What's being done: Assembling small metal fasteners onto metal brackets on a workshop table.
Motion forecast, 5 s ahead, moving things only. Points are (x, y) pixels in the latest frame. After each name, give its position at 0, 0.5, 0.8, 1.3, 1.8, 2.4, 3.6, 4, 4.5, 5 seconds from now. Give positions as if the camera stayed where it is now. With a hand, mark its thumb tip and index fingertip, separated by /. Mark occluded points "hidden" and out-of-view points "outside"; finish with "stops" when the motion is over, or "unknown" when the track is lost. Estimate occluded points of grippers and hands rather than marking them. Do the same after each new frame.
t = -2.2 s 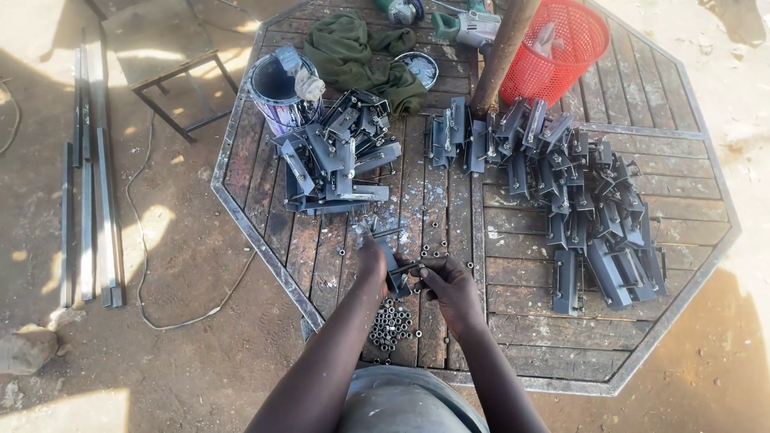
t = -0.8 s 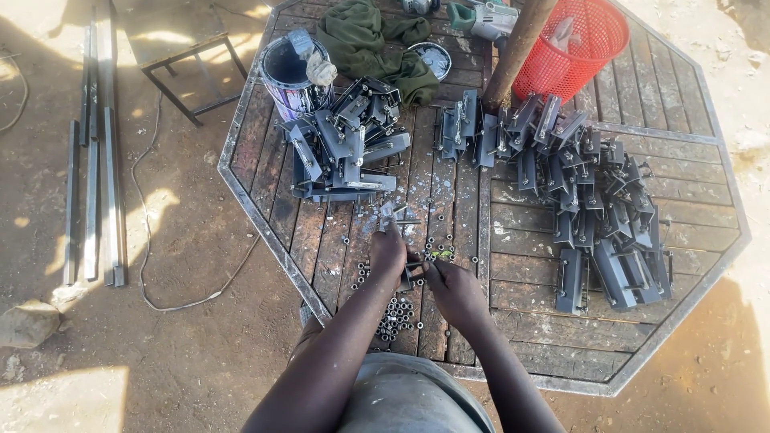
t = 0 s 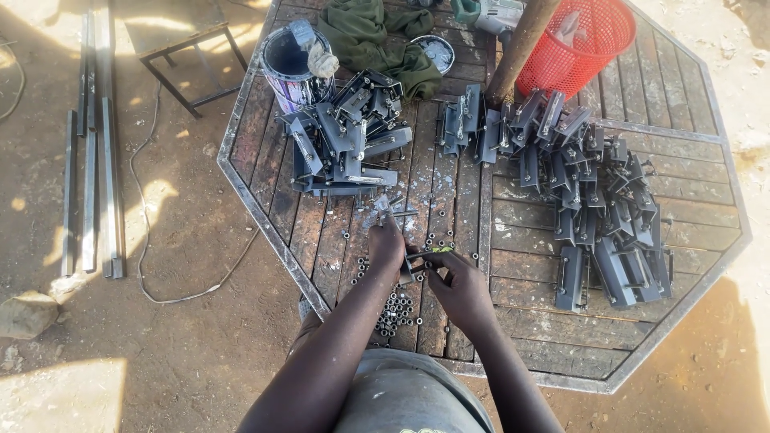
gray metal bracket with bolts: (396, 239) (395, 239) (398, 237) (398, 236) (396, 232) (419, 225) (440, 213) (436, 204) (428, 192) (432, 186)
left hand: (387, 215)/(396, 230) (386, 216)/(396, 229) (392, 214)/(401, 228) (392, 213)/(396, 228) (389, 212)/(398, 226) (413, 197)/(418, 215) (449, 184)/(452, 203) (445, 175)/(447, 195) (436, 163)/(439, 186) (438, 153)/(441, 183)
right hand: (431, 273)/(424, 257) (433, 270)/(430, 261) (426, 262)/(433, 273) (429, 266)/(427, 263) (432, 265)/(427, 256) (449, 261)/(450, 261) (419, 234)/(429, 236) (415, 213)/(421, 215) (413, 213)/(415, 224) (416, 208)/(424, 219)

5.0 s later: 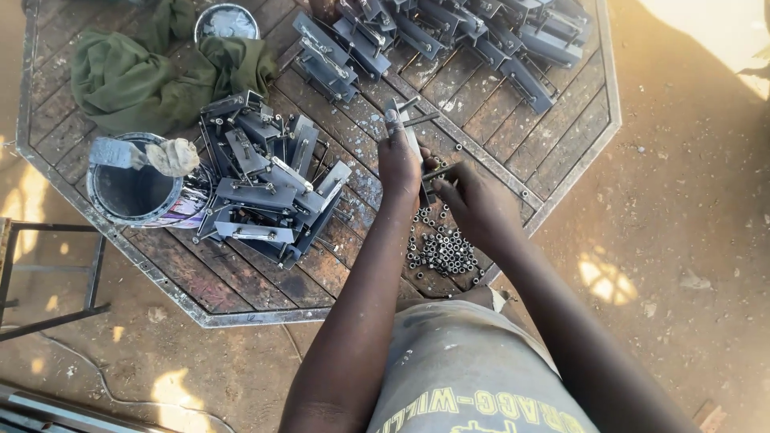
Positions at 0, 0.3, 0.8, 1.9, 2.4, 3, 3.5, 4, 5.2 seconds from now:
gray metal bracket with bolts: (410, 149) (409, 150) (418, 152) (422, 163) (422, 164) (432, 173) (434, 173) (426, 179) (420, 182)
small steel nut: hidden hidden hidden (448, 197) (446, 203) (451, 212) (452, 211) hidden (435, 219)
small steel nut: hidden hidden hidden (472, 175) (468, 182) (473, 193) (474, 192) (462, 200) (454, 203)
left hand: (389, 120)/(409, 137) (394, 127)/(411, 140) (406, 121)/(419, 142) (396, 132)/(426, 148) (405, 126)/(427, 147) (415, 131)/(438, 154) (414, 131)/(439, 156) (411, 140)/(431, 165) (404, 147)/(422, 172)
right hand: (437, 183)/(447, 182) (441, 175)/(451, 200) (440, 179)/(446, 197) (471, 179)/(473, 172) (465, 185)/(465, 176) (477, 176)/(468, 200) (462, 197)/(470, 184) (479, 178)/(459, 209) (458, 181)/(450, 193)

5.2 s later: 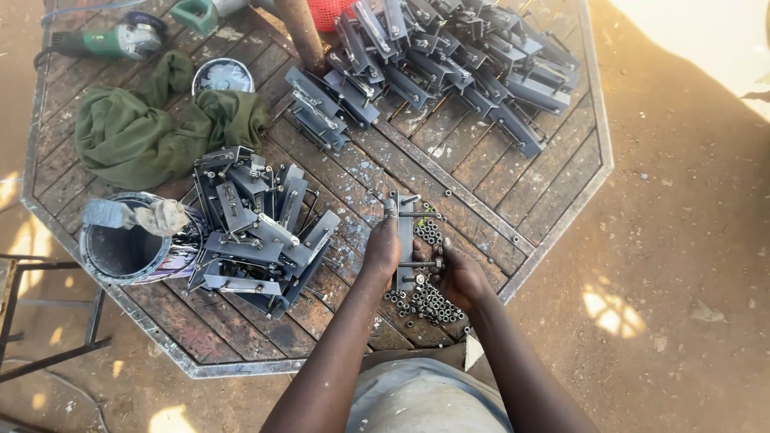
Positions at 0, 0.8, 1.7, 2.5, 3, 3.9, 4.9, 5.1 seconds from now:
gray metal bracket with bolts: (404, 242) (417, 265) (416, 268) (412, 268) (408, 271) (409, 272) (433, 277) (433, 270)
small steel nut: (420, 279) (430, 304) hidden hidden (417, 314) (420, 315) hidden hidden
small steel nut: hidden (456, 237) (454, 241) (454, 247) (441, 249) (445, 247) hidden hidden
left hand: (388, 209)/(407, 230) (402, 227)/(424, 250) (403, 224)/(428, 250) (411, 226)/(427, 255) (395, 232)/(421, 257) (400, 234)/(416, 258) (442, 239)/(449, 262) (437, 238)/(440, 252)
right hand: (442, 241)/(434, 252) (455, 240)/(461, 241) (450, 245)/(453, 238) (460, 233)/(444, 258) (443, 245)/(440, 264) (471, 256)/(476, 237) (460, 243)/(467, 238) (463, 240)/(465, 225)

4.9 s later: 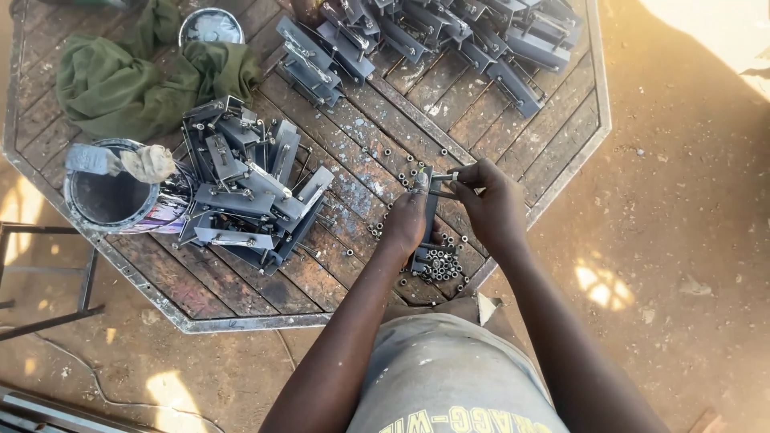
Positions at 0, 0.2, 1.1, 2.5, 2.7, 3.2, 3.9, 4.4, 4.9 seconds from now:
gray metal bracket with bolts: (425, 219) (425, 213) (425, 214) (425, 211) (424, 212) (419, 208) (303, 184) (196, 140) (231, 94)
left hand: (434, 177)/(441, 207) (429, 177)/(432, 197) (430, 179)/(428, 203) (429, 182)/(431, 204) (427, 181)/(432, 203) (419, 183)/(423, 202) (297, 144)/(294, 157) (188, 125)/(166, 139) (280, 80)/(273, 75)
right hand: (452, 186)/(460, 180) (455, 182)/(457, 167) (463, 161)/(465, 176) (450, 191)/(461, 162) (458, 174)/(473, 182) (443, 174)/(458, 183) (371, 191)/(367, 179) (202, 163)/(194, 135) (331, 162)/(333, 164)

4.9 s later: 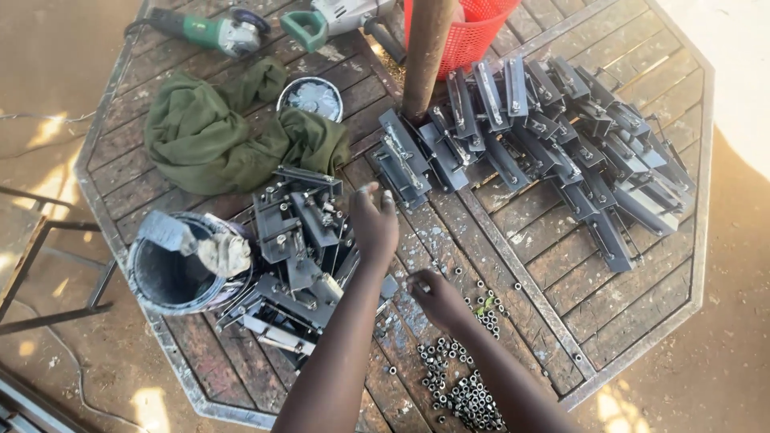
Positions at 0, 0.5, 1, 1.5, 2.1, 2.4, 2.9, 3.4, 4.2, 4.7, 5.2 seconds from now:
gray metal bracket with bolts: (401, 178) (402, 179) (410, 210) (435, 274) (420, 342) (425, 340) (430, 351) (441, 338) (435, 321) (457, 359) (461, 363)
small steel nut: hidden hidden hidden hidden hidden hidden hidden hidden (502, 381) (516, 407) (520, 416)
left hand: (384, 194)/(375, 183) (400, 169)/(392, 184) (407, 193)/(396, 204) (448, 257)/(419, 252) (420, 324)/(434, 338) (426, 319)/(439, 334) (434, 328)/(444, 345) (434, 319)/(460, 325) (411, 305)/(430, 311) (435, 342)/(465, 357) (445, 349)/(472, 362)
right hand: (410, 287)/(408, 282) (441, 287)/(439, 285) (456, 270)/(454, 271) (454, 296)/(450, 278) (461, 376)/(464, 353) (466, 358)/(470, 348) (500, 356)/(498, 352) (465, 362)/(470, 356) (502, 390)/(505, 387) (516, 418)/(516, 394) (522, 419)/(519, 393)

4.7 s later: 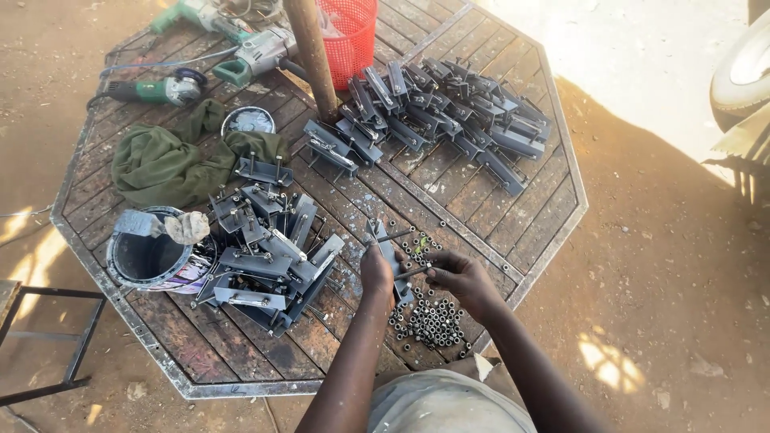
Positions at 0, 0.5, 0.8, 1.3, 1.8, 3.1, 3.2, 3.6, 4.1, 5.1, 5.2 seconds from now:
gray metal bracket with bolts: (390, 262) (393, 264) (394, 266) (397, 267) (400, 268) (401, 275) (402, 274) (395, 273) (393, 274) (390, 267) (390, 267)
small steel nut: (428, 266) (432, 270) (438, 273) (437, 280) (439, 281) (436, 283) (434, 283) hidden hidden hidden hidden
left hand: (367, 249)/(392, 254) (374, 250)/(398, 255) (369, 252)/(389, 257) (375, 251)/(398, 257) (380, 253)/(405, 260) (383, 253)/(409, 260) (384, 252)/(408, 260) (374, 251)/(395, 258) (375, 254)/(393, 260) (380, 251)/(387, 255) (381, 253)/(387, 255)
right hand: (429, 271)/(427, 258) (430, 268)/(429, 257) (440, 266)/(444, 260) (435, 269)/(435, 289) (439, 276)/(435, 274) (429, 292)/(430, 279) (431, 290)/(430, 296) (438, 310)/(431, 292) (441, 275)/(436, 270) (425, 289)/(423, 280) (428, 287)/(428, 278)

